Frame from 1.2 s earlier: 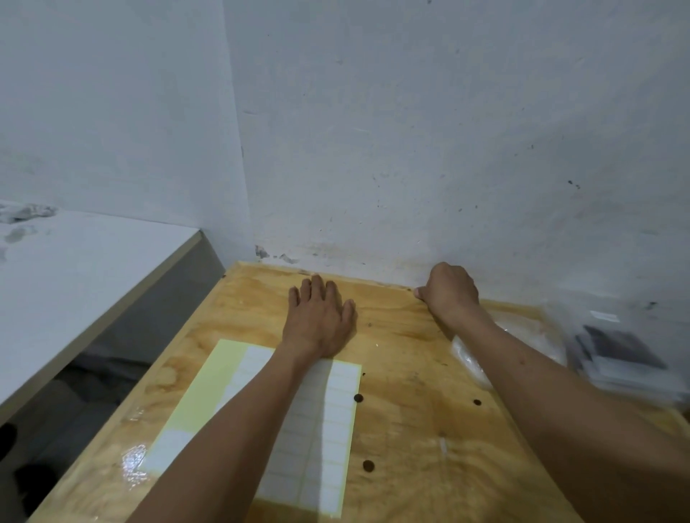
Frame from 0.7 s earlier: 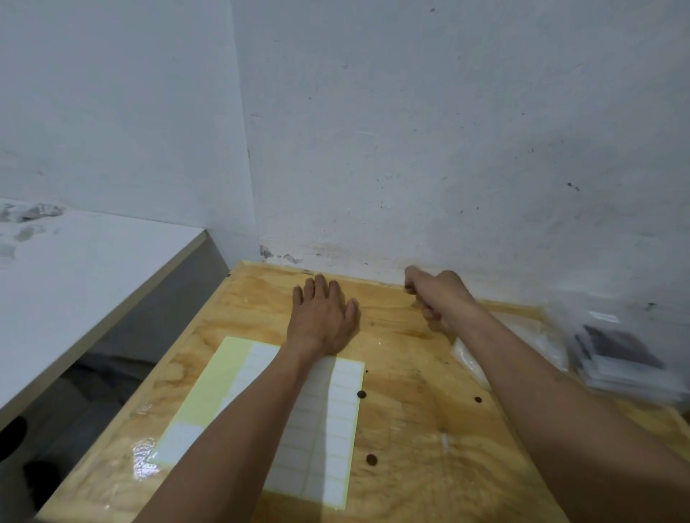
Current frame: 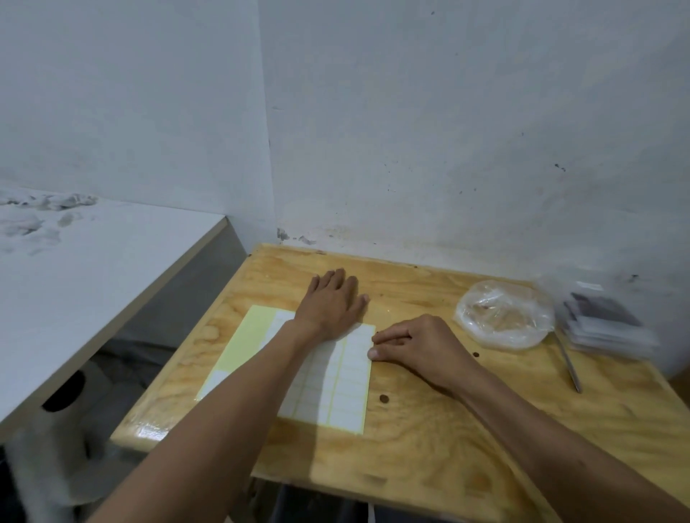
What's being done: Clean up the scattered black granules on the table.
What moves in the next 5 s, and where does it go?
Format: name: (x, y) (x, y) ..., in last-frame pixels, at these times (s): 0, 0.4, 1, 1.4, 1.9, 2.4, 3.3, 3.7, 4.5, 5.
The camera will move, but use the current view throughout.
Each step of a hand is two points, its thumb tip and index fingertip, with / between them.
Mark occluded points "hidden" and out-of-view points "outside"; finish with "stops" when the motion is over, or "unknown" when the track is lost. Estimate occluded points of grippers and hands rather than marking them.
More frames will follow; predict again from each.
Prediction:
clear plastic bag: (505, 315) (505, 315) (505, 315) (505, 315) (505, 315) (476, 268) (425, 270) (497, 278) outside outside
left hand: (362, 295)/(351, 286) (364, 295)/(350, 288) (383, 308)/(369, 296) (428, 314)/(414, 308) (459, 305)/(435, 271) (457, 246)/(456, 248) (402, 259)/(405, 267) (473, 270)/(492, 288) outside outside
right hand: (367, 357)/(370, 342) (406, 324)/(406, 334) (381, 387)/(383, 390) (492, 333)/(491, 361) (480, 353)/(477, 353) (539, 324)/(534, 327) (515, 298)/(516, 305) (561, 273)/(569, 309) outside outside

